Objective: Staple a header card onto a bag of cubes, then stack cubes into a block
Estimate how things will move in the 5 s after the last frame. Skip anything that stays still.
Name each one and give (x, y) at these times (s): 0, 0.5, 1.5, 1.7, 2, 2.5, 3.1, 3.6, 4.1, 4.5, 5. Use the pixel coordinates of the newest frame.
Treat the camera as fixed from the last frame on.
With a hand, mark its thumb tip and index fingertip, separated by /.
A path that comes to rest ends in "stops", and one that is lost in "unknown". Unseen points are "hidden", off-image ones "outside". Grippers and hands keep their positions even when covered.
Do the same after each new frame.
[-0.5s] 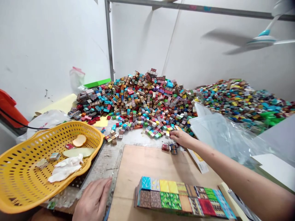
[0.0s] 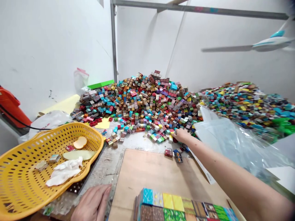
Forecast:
pink, yellow and white cube cluster with red sides: hidden hidden (186, 134) (215, 163) (226, 206) (221, 218) (215, 218) stops
dark gray cube pair with orange marks: (178, 156) (178, 156) (178, 156) (178, 156) (178, 156) (178, 156) (178, 156) (187, 159) outside outside outside
right hand: (174, 134)/(176, 132) (171, 133)/(173, 131) (186, 139)/(185, 137) (220, 173)/(207, 159) (230, 215)/(217, 196) outside/(212, 198) (207, 175)/(197, 161) (190, 166)/(185, 154) outside/(215, 202) (202, 166)/(192, 157) (173, 156)/(167, 152)

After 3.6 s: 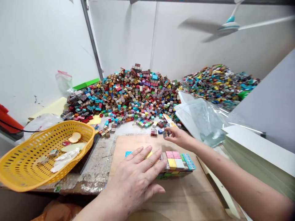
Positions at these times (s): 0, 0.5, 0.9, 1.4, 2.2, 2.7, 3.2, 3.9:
dark gray cube pair with orange marks: (166, 133) (186, 159) stops
maroon and white cube pair: (154, 133) (154, 133) (154, 133) (154, 132) (192, 158) (190, 160) (191, 160) (192, 158)
left hand: (163, 189)/(168, 161) (160, 189)/(168, 161) (162, 189)/(168, 160) (160, 184)/(165, 160) (158, 181)/(167, 160) (158, 180)/(168, 162) (165, 175)/(171, 152) (167, 171)/(173, 152)
right hand: (167, 137)/(164, 130) (187, 168)/(176, 151) (171, 133)/(166, 129) (156, 134)/(151, 132) (195, 167)/(187, 159) (185, 168)/(182, 146) (186, 171)/(183, 146) (196, 181)/(194, 160)

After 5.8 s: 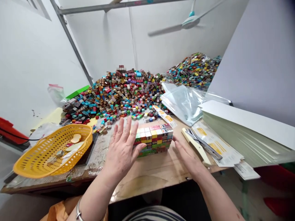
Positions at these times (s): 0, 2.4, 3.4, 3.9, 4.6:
left hand: (143, 144)/(138, 123) (120, 152)/(124, 140) (123, 154)/(123, 145) (125, 156)/(124, 147) (127, 156)/(126, 148)
right hand: (176, 143)/(172, 135) (170, 153)/(169, 140) (173, 157)/(169, 146) (174, 158)/(166, 145) (173, 154)/(168, 143)

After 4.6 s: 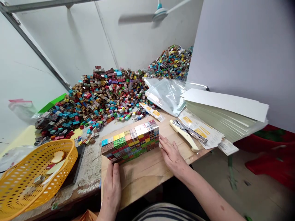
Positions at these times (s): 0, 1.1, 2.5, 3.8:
left hand: (116, 163)/(116, 154) (116, 164)/(116, 154) (113, 148)/(116, 137) (129, 151)/(122, 125)
right hand: (164, 149)/(157, 138) (163, 145)/(159, 130) (143, 134)/(138, 124) (145, 143)/(139, 123)

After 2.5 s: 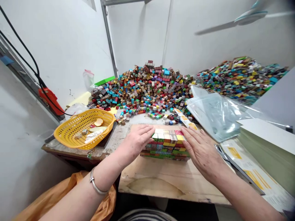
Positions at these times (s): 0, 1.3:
left hand: (153, 138)/(157, 130) (163, 149)/(167, 122)
right hand: (185, 141)/(180, 129) (180, 150)/(183, 128)

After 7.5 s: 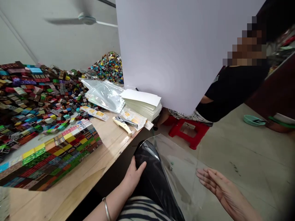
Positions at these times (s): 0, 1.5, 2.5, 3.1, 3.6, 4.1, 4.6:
clear plastic bag: (171, 172) (159, 172) (150, 169) (151, 174) (165, 172) (159, 167) (156, 161)
right hand: (207, 170)/(203, 170) (181, 175)/(181, 177) (172, 189)/(167, 183) (170, 178)/(170, 184) (163, 171)/(159, 173) (156, 172)/(153, 160) (154, 176)/(151, 166)

